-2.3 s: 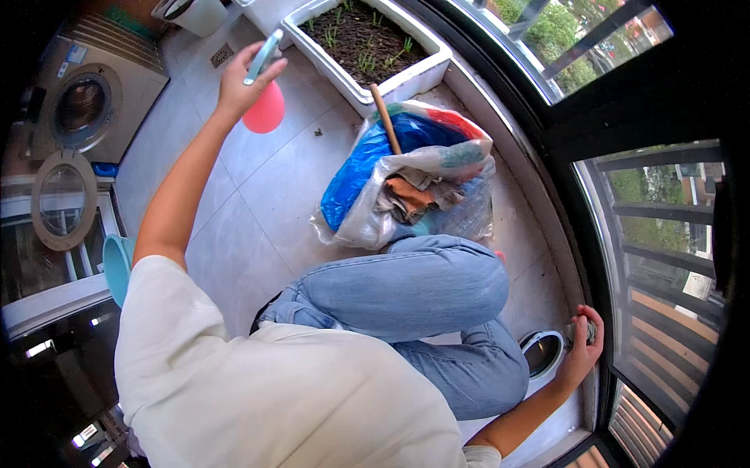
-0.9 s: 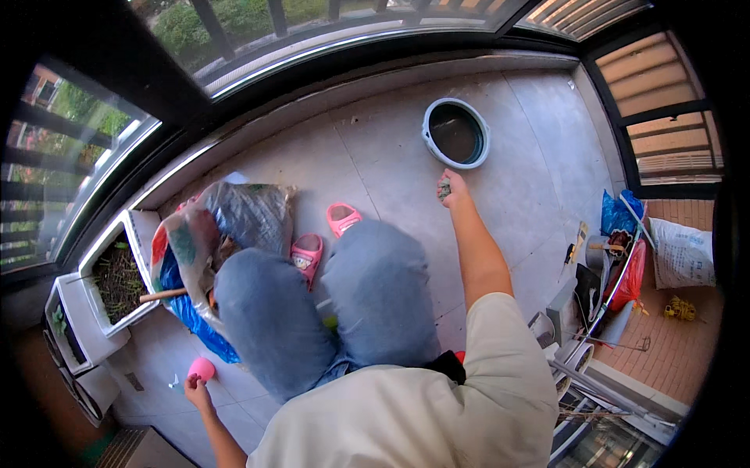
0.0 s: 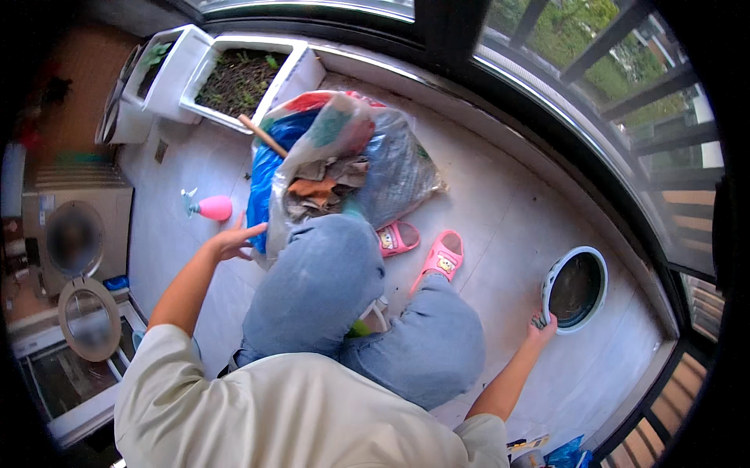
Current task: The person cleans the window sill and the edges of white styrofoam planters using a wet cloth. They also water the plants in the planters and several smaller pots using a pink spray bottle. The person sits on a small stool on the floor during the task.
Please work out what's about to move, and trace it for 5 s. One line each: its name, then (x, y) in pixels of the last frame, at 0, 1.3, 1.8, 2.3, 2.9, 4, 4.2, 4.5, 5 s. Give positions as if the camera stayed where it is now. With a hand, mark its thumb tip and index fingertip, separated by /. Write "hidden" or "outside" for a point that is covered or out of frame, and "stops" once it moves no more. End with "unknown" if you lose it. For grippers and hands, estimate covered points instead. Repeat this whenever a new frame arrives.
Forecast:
pink spray bottle: (211, 207) (211, 207) (209, 210) (188, 204) (175, 209) stops
light blue round basin: (574, 289) (525, 239) (463, 157) (290, 138) (123, 145) (218, 174) (218, 170) (219, 169) (194, 138)
grey-green cloth: (540, 319) (504, 349) (424, 313) (281, 285) (129, 240) (229, 139) (251, 140) (304, 154) (341, 145)
left hand: (264, 226)/(244, 214) (192, 176)/(204, 165) (206, 211)/(205, 210) (181, 206)/(182, 202) (140, 182)/(139, 165) (204, 199)/(208, 193) (203, 195)/(209, 191) (201, 188)/(203, 188) (217, 74)/(228, 68)
right hand: (548, 312)/(548, 310) (509, 321)/(506, 303) (431, 270)/(445, 251) (278, 240)/(294, 235) (119, 206)/(130, 201) (224, 121)/(236, 125) (246, 124)/(262, 118) (307, 138)/(312, 134) (348, 132)/(357, 127)

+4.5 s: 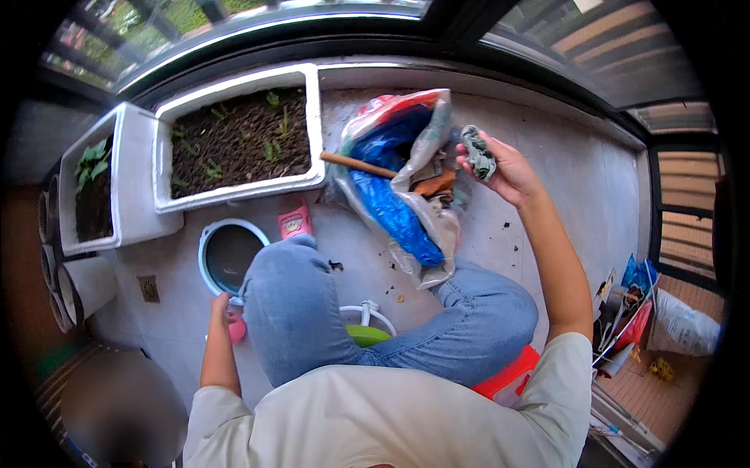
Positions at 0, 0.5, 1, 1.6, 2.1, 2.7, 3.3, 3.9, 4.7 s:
light blue round basin: (233, 259) (223, 229) stops
grey-green cloth: (477, 152) (492, 135) (471, 65) (391, 61) (389, 60) (426, 61) (342, 61) (328, 57) (328, 54)
left hand: (230, 291)/(227, 290) (275, 112)/(278, 103) (304, 137)/(309, 130) (329, 131)/(335, 122) unknown
right hand: (481, 137)/(468, 135) (502, 123)/(492, 118) (472, 67)/(478, 61) (391, 69)/(390, 65) (397, 69)/(395, 65) (425, 67)/(425, 61) (354, 73)/(347, 67) (342, 64)/(333, 56) (419, 107)/(409, 107)

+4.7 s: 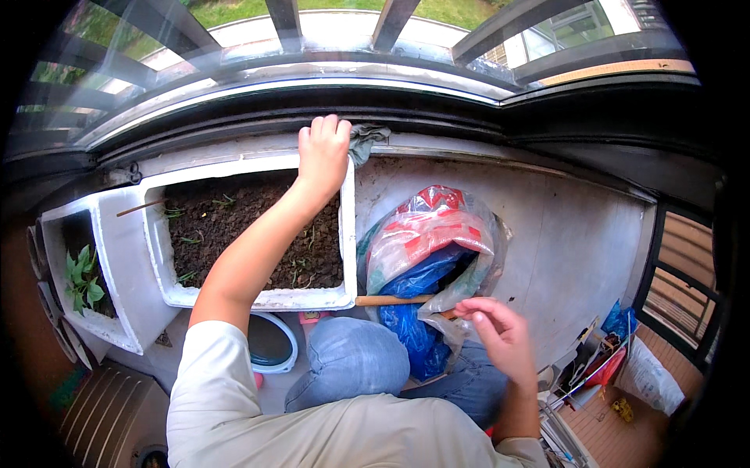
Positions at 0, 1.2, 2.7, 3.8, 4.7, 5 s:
grey-green cloth: (364, 139) (249, 142) (162, 162) (213, 139) hidden hidden
left hand: (338, 139)/(343, 132) (252, 151)/(254, 149) (154, 161)/(149, 153) (213, 142)/(209, 145) (263, 138)/(258, 137) (190, 151)/(190, 153)
right hand: (474, 316)/(465, 306) (446, 300)/(436, 291) (442, 289)/(435, 282) (427, 298)/(418, 292) (432, 306)/(423, 298) (435, 307)/(426, 300)

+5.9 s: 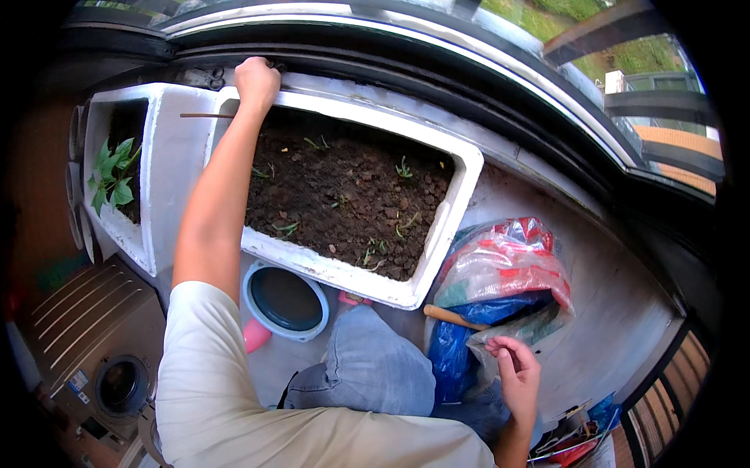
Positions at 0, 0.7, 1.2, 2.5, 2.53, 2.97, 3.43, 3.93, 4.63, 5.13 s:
grey-green cloth: (272, 66) hidden hidden (316, 73) (330, 73) (425, 103) (292, 61) (259, 75) (360, 99) (508, 156)
left hand: (271, 66)/(268, 64) (451, 112)/(450, 113) (529, 167)/(528, 165) (317, 74)/(314, 68) (329, 77)/(326, 70) (422, 100)/(428, 78) (292, 74)/(293, 52) (255, 81)/(266, 70) (351, 98)/(358, 90) (495, 152)/(498, 148)
right hand: (502, 350)/(497, 339) (513, 382)/(510, 371) (513, 393)/(509, 380) (508, 375)/(503, 364) (508, 374)/(503, 363) (511, 362)/(505, 350) (510, 356)/(504, 346) (507, 354)/(502, 344) (504, 368)/(502, 356) (510, 385)/(509, 372)

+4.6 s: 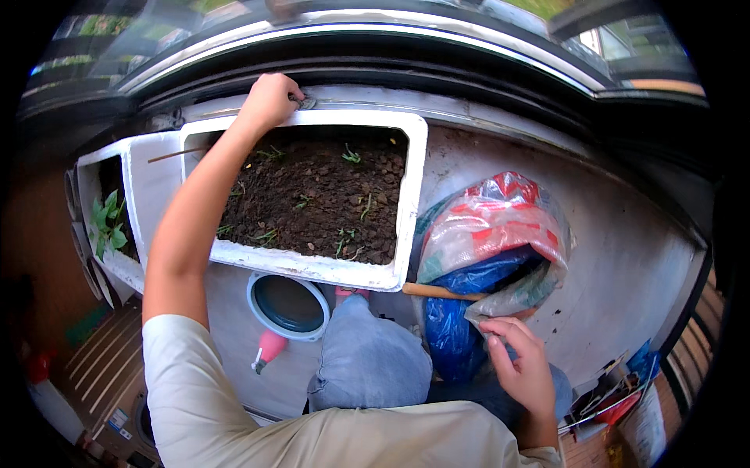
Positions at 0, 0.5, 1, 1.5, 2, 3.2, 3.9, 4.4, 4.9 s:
pink spray bottle: (270, 347) (270, 347) (270, 347) (270, 347) (270, 347) (270, 347) (270, 347) (272, 339) (253, 360)
grey-green cloth: (302, 102) (463, 115) (370, 98) (326, 94) hidden (292, 290) stops
left hand: (293, 103)/(300, 94) (447, 114)/(450, 110) (346, 98)/(359, 94) (330, 95)/(316, 93) (378, 95)/(373, 90) (279, 290)/(275, 278) (255, 354)/(239, 338) (274, 336)/(263, 324) (251, 359)/(252, 357)
right hand: (495, 339)/(489, 326) (503, 358)/(499, 343) (505, 367)/(502, 352) (506, 374)/(503, 359) (495, 388)/(492, 375) (409, 434)/(408, 427) (416, 441)/(415, 434) outside (341, 451)/(340, 443)

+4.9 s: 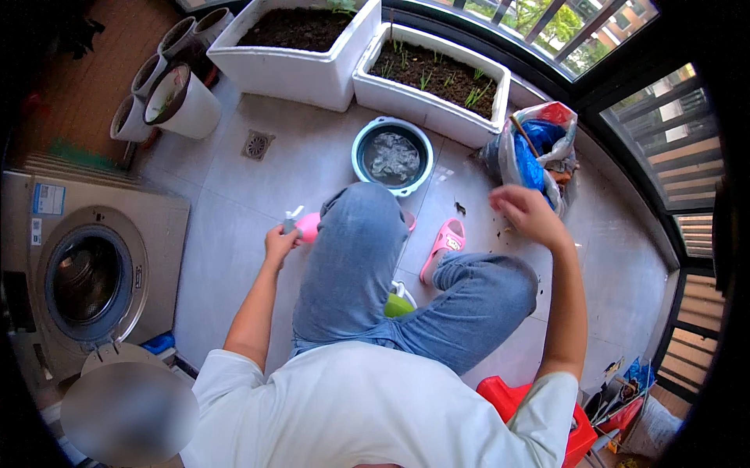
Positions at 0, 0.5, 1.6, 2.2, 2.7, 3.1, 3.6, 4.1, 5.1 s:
pink spray bottle: (305, 227) (240, 249) hidden hidden hidden hidden hidden hidden (314, 183)
grey-green cloth: (393, 158) (388, 164) (377, 173) (375, 167) (387, 175) (395, 168) (390, 173) (392, 172) (392, 152)
left hand: (298, 231)/(297, 232) (238, 244)/(234, 244) (381, 159)/(382, 163) (383, 161)/(389, 161) (384, 160)/(385, 172) (384, 158)/(391, 159) (389, 174)/(392, 156) (383, 173)/(388, 154) (389, 135)/(395, 134)
right hand: (500, 202)/(494, 199) (414, 171)/(408, 165) (388, 155)/(392, 154) (370, 158)/(377, 155) (396, 172)/(397, 167) (377, 159)/(381, 154) (398, 164)/(397, 160) (404, 164)/(399, 160) (395, 143)/(385, 146)

